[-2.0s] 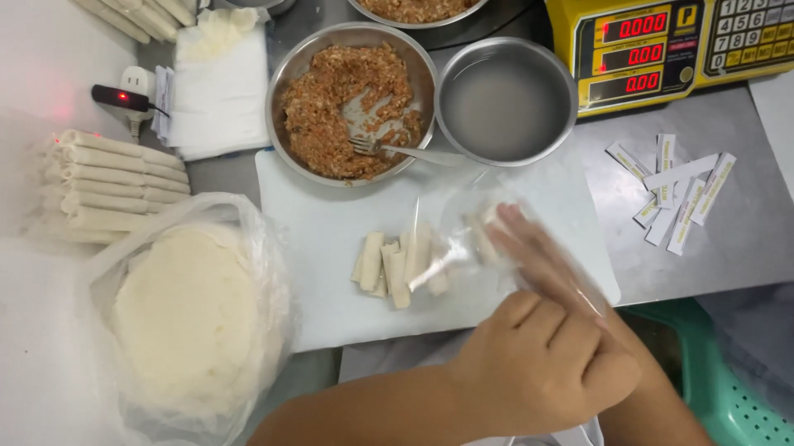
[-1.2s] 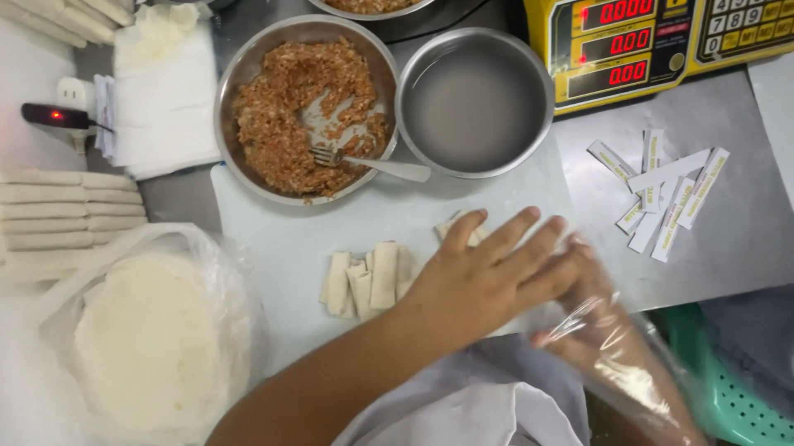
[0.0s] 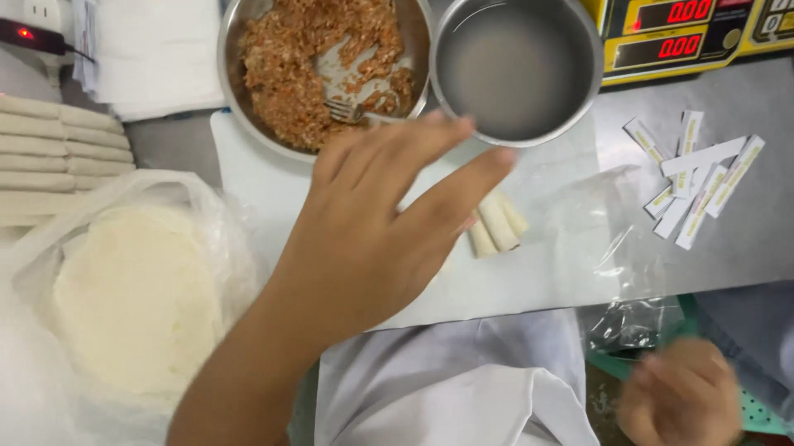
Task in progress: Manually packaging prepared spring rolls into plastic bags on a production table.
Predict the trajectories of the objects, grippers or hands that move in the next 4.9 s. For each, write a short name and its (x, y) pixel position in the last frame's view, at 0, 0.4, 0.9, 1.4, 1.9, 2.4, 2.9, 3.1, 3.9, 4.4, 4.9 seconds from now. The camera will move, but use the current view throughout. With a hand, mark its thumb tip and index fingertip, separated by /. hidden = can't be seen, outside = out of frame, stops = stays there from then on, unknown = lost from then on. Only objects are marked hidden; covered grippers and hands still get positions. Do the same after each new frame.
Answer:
short spring roll: (380, 269) (380, 269) (377, 268) (382, 305) (395, 298) (418, 319) (422, 323) (427, 306) hidden hidden hidden
short spring roll: hidden hidden (483, 266) (504, 198) (488, 235) (449, 313) (448, 321) (448, 297) (491, 197) (495, 213) (495, 213)
short spring roll: hidden hidden hidden hidden hidden hidden hidden hidden (385, 268) (387, 279) (356, 321)
short spring roll: (349, 246) (349, 246) (349, 246) (349, 246) (349, 246) (349, 246) (349, 246) (349, 246) (353, 243) (347, 245) (326, 246)
left hand: (451, 194)/(501, 163) (359, 316)/(362, 283) (384, 320)/(392, 273) (383, 292)/(402, 288) (382, 298)/(400, 266) (417, 325)/(420, 290) (418, 331)/(419, 291) (419, 323)/(409, 283) (361, 264)/(340, 230) (354, 263)/(342, 237) (316, 317)/(350, 278)
right hand: (644, 363)/(641, 356) (487, 223)/(498, 174) (471, 272)/(474, 248) (508, 220)/(514, 192) (490, 253)/(491, 220) (460, 332)/(459, 296) (459, 345)/(455, 303) (439, 327)/(436, 274) (450, 256)/(456, 211) (381, 284)/(387, 275) (346, 327)/(338, 320)

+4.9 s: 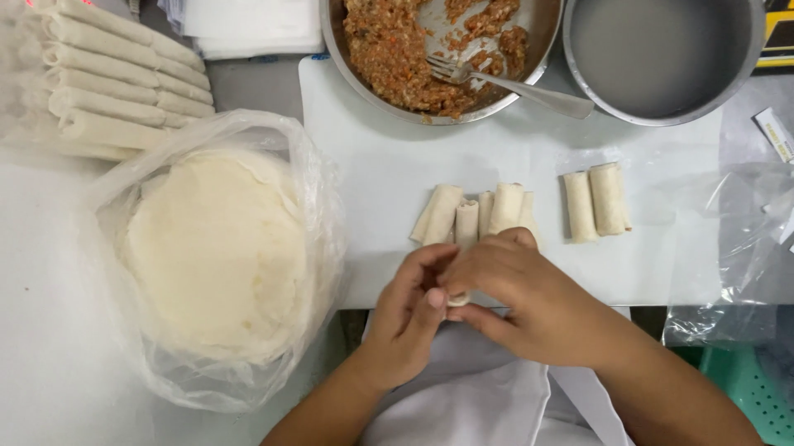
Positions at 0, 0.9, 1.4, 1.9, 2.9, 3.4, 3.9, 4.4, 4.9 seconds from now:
short spring roll: (458, 297) (404, 249) (408, 238) (398, 228) (410, 255) (412, 255) (405, 267) (411, 277) (407, 292)
short spring roll: (442, 214) (425, 217) (436, 222) (433, 228) (424, 233) (425, 243) (420, 255) (414, 279) (413, 301)
short spring roll: hidden hidden hidden hidden (475, 226) (473, 231) (472, 238) (491, 248) (515, 247)
left hand: (435, 289)/(456, 252) (406, 253)/(411, 232) (435, 242)/(423, 230) (420, 232)/(405, 217) (453, 283)/(417, 242) (437, 271)/(421, 248) (438, 288)/(412, 259) (437, 305)/(422, 271) (429, 325)/(420, 287)
right hand: (453, 303)/(449, 295) (459, 234)/(448, 235) (468, 242)/(450, 239) (475, 247)/(463, 231) (475, 217)/(479, 210) (476, 230)/(473, 215) (472, 280)/(460, 221) (513, 284)/(478, 228) (546, 260)/(497, 217)

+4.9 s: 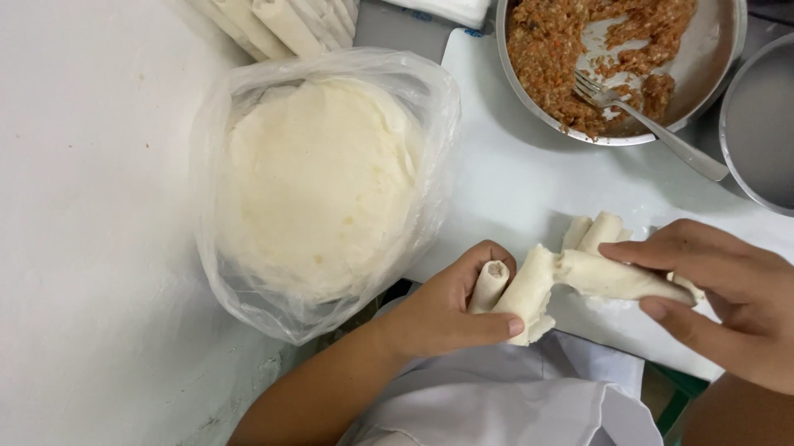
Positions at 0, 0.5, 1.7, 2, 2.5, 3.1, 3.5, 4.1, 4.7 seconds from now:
short spring roll: (489, 285) (466, 285) (466, 269) (514, 282) (518, 285) (531, 293) (529, 291) (555, 306) (601, 318)
short spring roll: (526, 294) (499, 292) (498, 275) (544, 290) (553, 283) (572, 285) (570, 285) (598, 304) (650, 306)
short spring roll: (620, 278) (564, 216) (498, 207) stops
short spring roll: hidden hidden (513, 298) (573, 300) (642, 318) (611, 309) (624, 313) (650, 326) (666, 336)
left hand: (518, 322)/(510, 284) (489, 319)/(491, 285) (489, 301)/(491, 264) (535, 316)/(531, 282) (548, 307)/(532, 284) (560, 315)/(551, 284) (559, 313)/(549, 283) (586, 330)/(573, 301) (630, 339)/(624, 307)
right hand: (647, 300)/(610, 244) (584, 233)/(569, 201) (553, 281)/(521, 224) (573, 307)/(576, 272) (649, 320)/(656, 300) (610, 316)/(632, 292) (639, 312)/(646, 285) (671, 325)/(672, 296) (701, 339)/(707, 296)

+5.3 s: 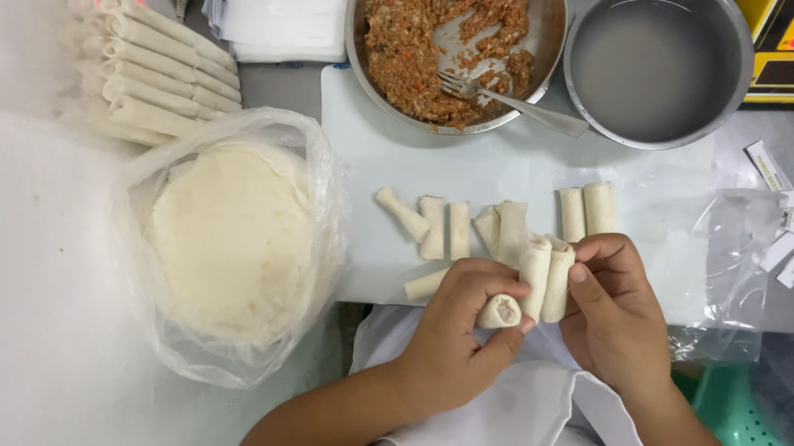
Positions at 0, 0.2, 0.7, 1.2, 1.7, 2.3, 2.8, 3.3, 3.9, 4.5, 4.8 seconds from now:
short spring roll: (499, 312) (481, 307) (402, 251) (374, 246) stops
short spring roll: (533, 280) (516, 282) (503, 269) (440, 263) (355, 302) (338, 302) (311, 296) (327, 298) (406, 319) (471, 335) (504, 351)
short spring roll: (403, 214) (403, 214) (403, 214) (403, 214) (403, 214) (403, 214) (403, 214) (421, 213) (444, 277) (511, 302) (550, 327)
short spring roll: (557, 282) (541, 276) (519, 258) (458, 253) (372, 284) (360, 280) (326, 276) (340, 277) (424, 296) (492, 315) (528, 334)
left hand: (524, 320)/(522, 290) (518, 319)/(500, 295) (406, 267)/(410, 243) (417, 277)/(420, 225) (372, 283)/(389, 229) (352, 286)/(371, 234) (325, 274)/(346, 234) (337, 270)/(361, 231) (424, 294)/(449, 247) (504, 314)/(525, 270) (549, 339)/(562, 317)
right hand: (575, 268)/(575, 260) (563, 290)/(549, 261) (512, 287)/(519, 249) (457, 286)/(473, 243) (397, 291)/(385, 269) (393, 294)/(379, 270) (432, 227)/(426, 207) (427, 234)/(429, 211) (460, 309)/(452, 249) (562, 340)/(524, 283) (584, 315)/(566, 292)

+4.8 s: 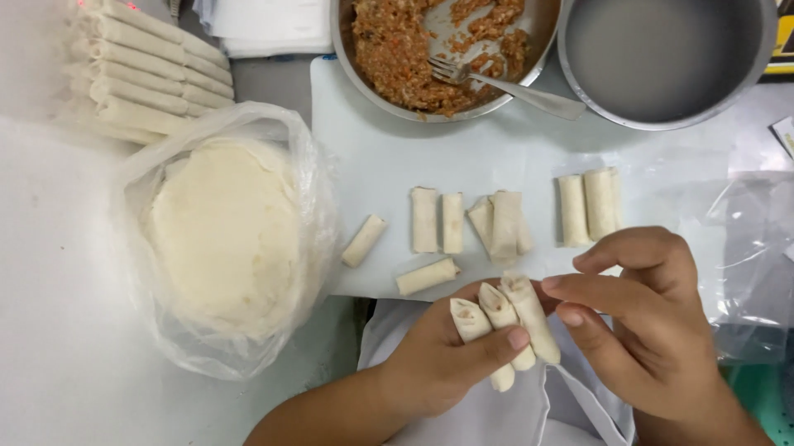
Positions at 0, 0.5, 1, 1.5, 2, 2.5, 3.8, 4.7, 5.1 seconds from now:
clear plastic bag: (738, 266) (738, 266) (738, 266) (738, 266) (738, 266) (738, 266) (736, 271) (763, 275) (750, 283)
short spring roll: (483, 343) (501, 366) (496, 361) (506, 323) (550, 308) (603, 324) (711, 443) (692, 322) (745, 337)
short spring roll: (531, 318) (557, 361) (551, 347) (554, 292) (601, 282) (670, 301) (742, 419) (758, 360) outside
short spring roll: (507, 326) (527, 353) (522, 348) (531, 305) (576, 289) (635, 308) (721, 427) (721, 337) (762, 338)
left hand: (526, 331)/(546, 308) (551, 364)/(550, 366) (545, 357)/(555, 349) (543, 306)/(553, 242) (599, 296)/(592, 202) (670, 321)/(661, 214) (693, 334)/(698, 357) (773, 382)/(747, 409) (789, 397)/(759, 414)
right hand: (569, 306)/(550, 282) (558, 330)/(542, 323) (579, 337)/(546, 309) (568, 369)/(571, 276) (548, 384)/(618, 266) (592, 382)/(676, 271) outside/(729, 393) (701, 404)/(769, 347) (788, 367)/(742, 331)

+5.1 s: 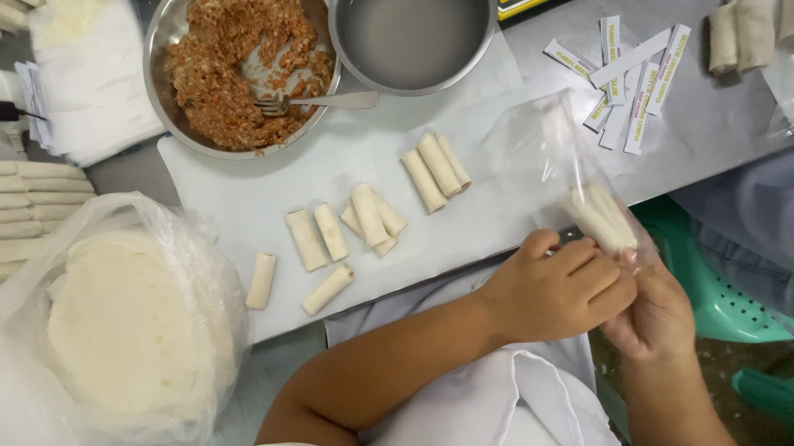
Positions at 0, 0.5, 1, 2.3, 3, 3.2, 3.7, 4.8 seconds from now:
clear plastic bag: (571, 180) (584, 188) (601, 202) (590, 253) (623, 217) (593, 194) (568, 163) (607, 253)
short spring roll: (591, 225) (563, 197) (564, 168) (537, 254) (580, 210) (560, 205) (550, 183) (544, 231)
short spring roll: (615, 217) (595, 182) (601, 154) (557, 227) (611, 183) (592, 183) (583, 164) (577, 210)
short spring roll: (602, 221) (579, 188) (582, 160) (547, 241) (595, 197) (576, 194) (566, 174) (561, 221)
left hand: (615, 259)/(608, 285) (633, 268)/(635, 292) (642, 281)/(636, 312) (574, 139)/(548, 155) (549, 164)/(535, 180) (518, 144)/(505, 159) (645, 251)/(661, 269) (574, 166)/(584, 159)
right hand: (624, 236)/(591, 222) (621, 188)/(560, 206) (578, 195)/(604, 134) (564, 274)/(545, 215) (606, 238)/(606, 174) (584, 235)/(593, 176) (565, 204)/(581, 145) (557, 249)/(556, 189)

